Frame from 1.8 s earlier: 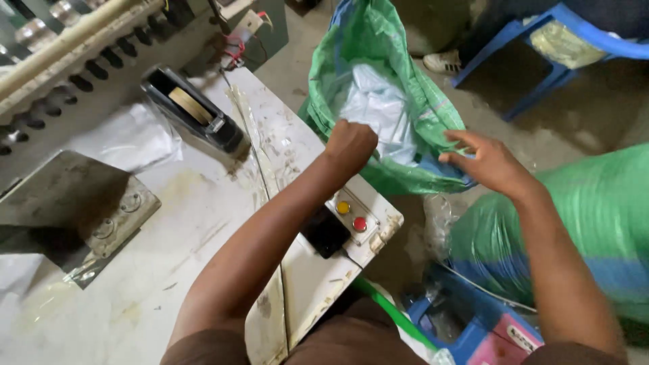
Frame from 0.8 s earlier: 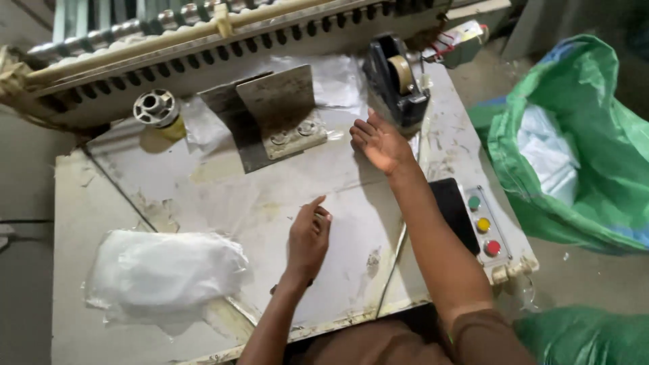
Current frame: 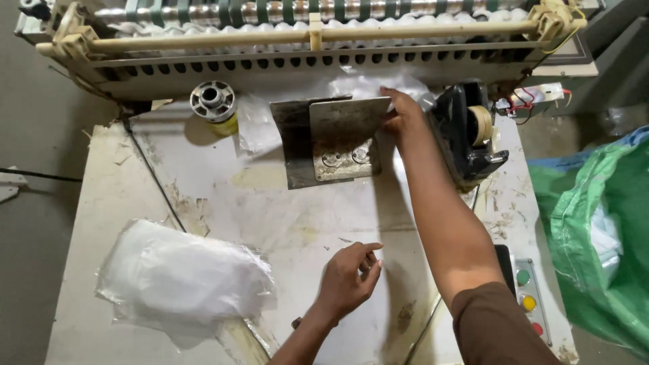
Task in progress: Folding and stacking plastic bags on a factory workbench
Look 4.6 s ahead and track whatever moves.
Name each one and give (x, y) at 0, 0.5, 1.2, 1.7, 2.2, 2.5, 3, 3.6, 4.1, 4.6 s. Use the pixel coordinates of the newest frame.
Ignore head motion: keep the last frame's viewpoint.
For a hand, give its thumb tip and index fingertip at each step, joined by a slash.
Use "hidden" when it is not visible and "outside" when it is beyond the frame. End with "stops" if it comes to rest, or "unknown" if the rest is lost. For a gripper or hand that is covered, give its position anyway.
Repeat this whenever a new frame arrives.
black tape dispenser: (469, 134) (469, 134) (469, 134) (469, 134) (469, 134) (469, 134) (469, 134) (460, 121) (447, 132) (447, 132)
bundle of clear plastic bags: (390, 93) (451, 123) (385, 283) (329, 305) (335, 304) (335, 299) (284, 293) (331, 322) (335, 322) (360, 280)
left hand: (378, 263)/(381, 249) (381, 270)/(381, 253) (393, 304)/(394, 298) (289, 313)/(295, 310) (302, 311)/(300, 311) (297, 310)/(296, 307) (265, 294)/(281, 293) (312, 318)/(311, 292) (324, 311)/(340, 310) (353, 318)/(340, 306)
right hand: (378, 88)/(385, 92) (445, 126)/(447, 126) (457, 315)/(468, 283) (357, 294)/(364, 285) (367, 297)/(369, 295) (373, 282)/(378, 282) (419, 236)/(433, 216) (441, 154)/(474, 148) (395, 350)/(359, 273) (375, 302)/(377, 292)

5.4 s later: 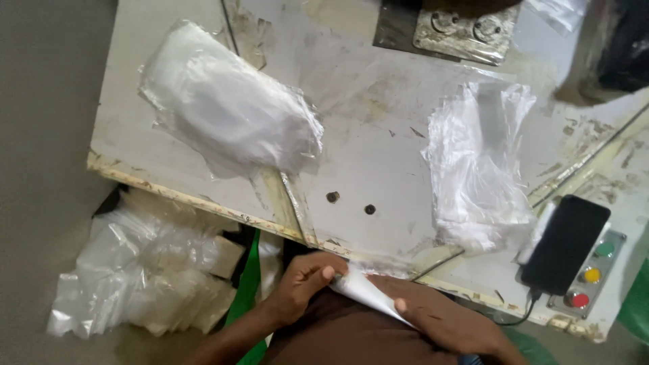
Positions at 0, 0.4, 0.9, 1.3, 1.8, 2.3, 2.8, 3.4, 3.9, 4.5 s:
bundle of clear plastic bags: (367, 292) (379, 247) (400, 210) (441, 185) (326, 194) (370, 263) (436, 216) (395, 180) (389, 193) (391, 197)
left hand: (341, 281)/(334, 280) (372, 231)/(371, 225) (379, 205)/(375, 181) (286, 145)/(279, 147) (289, 177)/(300, 172) (380, 236)/(391, 230) (380, 220)/(391, 214) (447, 275)/(464, 265) (396, 210)/(388, 165) (371, 203)/(377, 168)
right hand: (393, 297)/(364, 272) (388, 249)/(386, 251) (395, 233)/(403, 180) (432, 201)/(435, 188) (334, 205)/(337, 186) (382, 254)/(368, 240) (447, 217)/(436, 205) (424, 218)/(420, 200) (448, 195)/(451, 174) (397, 208)/(419, 165)

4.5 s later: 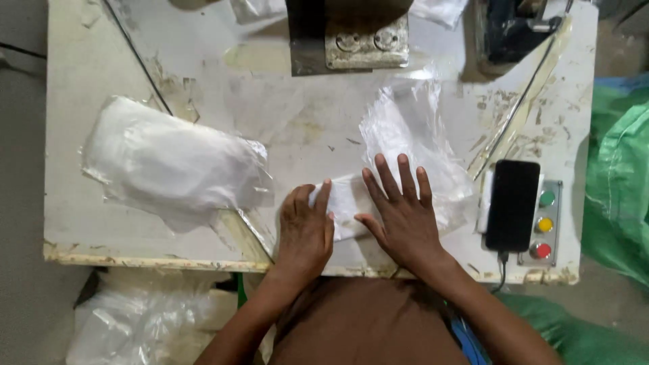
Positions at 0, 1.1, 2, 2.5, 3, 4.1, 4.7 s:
bundle of clear plastic bags: (347, 206) (366, 255) (348, 200) (364, 198) (393, 237) hidden (434, 171)
bundle of clear plastic bags: (416, 142) (416, 142) (416, 142) (416, 142) (416, 142) (377, 284) (347, 301)
left hand: (330, 216)/(327, 182) (356, 230)/(354, 223) (333, 221)/(351, 205) (360, 225)/(379, 212) (370, 240)/(381, 217) (340, 266)/(357, 267) (312, 306)/(323, 295)
right hand: (355, 215)/(363, 170) (382, 221)/(371, 219) outside (419, 166)/(416, 149) (385, 228)/(422, 200) (399, 294)/(377, 297) (370, 322)/(340, 293)

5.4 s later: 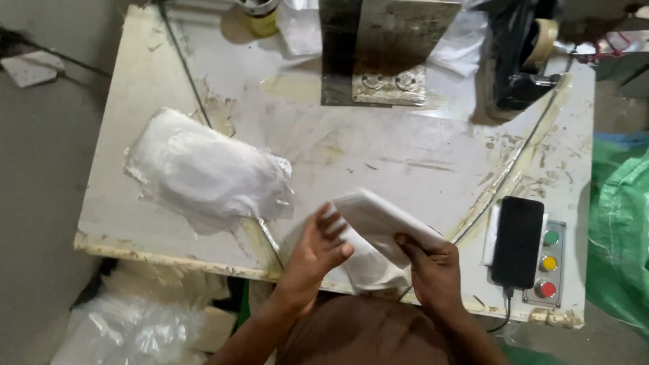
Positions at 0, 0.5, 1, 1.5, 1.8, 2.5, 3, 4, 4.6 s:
bundle of clear plastic bags: (383, 228) (361, 264) (379, 197) (385, 227) (373, 230) (350, 204) (366, 214) (370, 224) (379, 273)
left hand: (348, 249)/(329, 206) (254, 185)/(253, 176) (248, 197)/(258, 190) (328, 227)/(332, 233) (345, 243)/(351, 203) (394, 259)/(406, 250) (373, 237)/(360, 196) (370, 236)/(340, 187) (365, 248)/(362, 250)
right hand: (397, 240)/(398, 235) (369, 259)/(360, 259) (377, 208)/(381, 196) (394, 230)/(384, 216) (396, 238)/(378, 225) (389, 236)/(390, 218) (397, 201)/(392, 197) (376, 233)/(382, 204) (380, 246)/(377, 249)

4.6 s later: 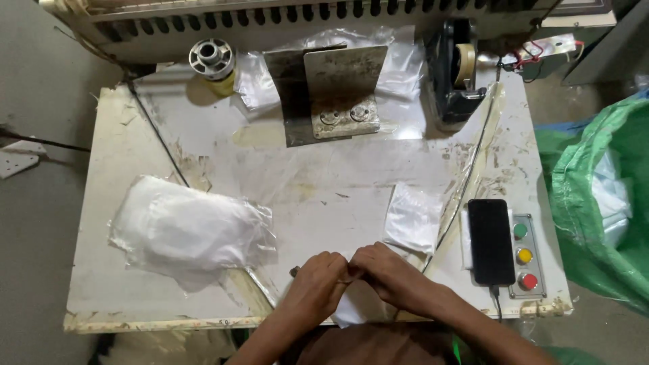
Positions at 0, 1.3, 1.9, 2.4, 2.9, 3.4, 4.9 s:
bundle of clear plastic bags: (360, 299) (359, 303) (328, 212) (350, 225) (370, 233) (418, 235) hidden
left hand: (344, 278)/(341, 280) (352, 277)/(345, 283) (326, 242)/(343, 227) (349, 249)/(359, 237) (384, 261)/(392, 258) (408, 214)/(414, 206) (358, 248)/(381, 265)
right hand: (356, 273)/(353, 277) (363, 276)/(363, 280) (494, 78)/(492, 84) (488, 79)/(473, 88) (393, 258)/(397, 258) (441, 239)/(440, 234) unknown

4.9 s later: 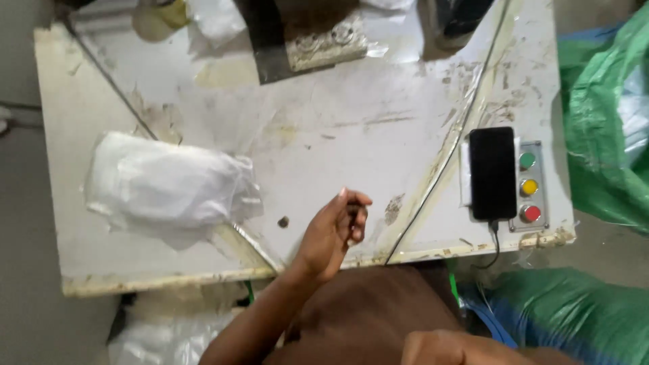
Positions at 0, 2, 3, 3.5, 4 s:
long stack of clear plastic bags: (218, 20) outside (321, 221) (329, 223) (332, 209)
left hand: (344, 191)/(371, 207) (306, 292)/(323, 261) (307, 236)/(293, 235) (282, 224)/(292, 227) (298, 216)/(296, 214)

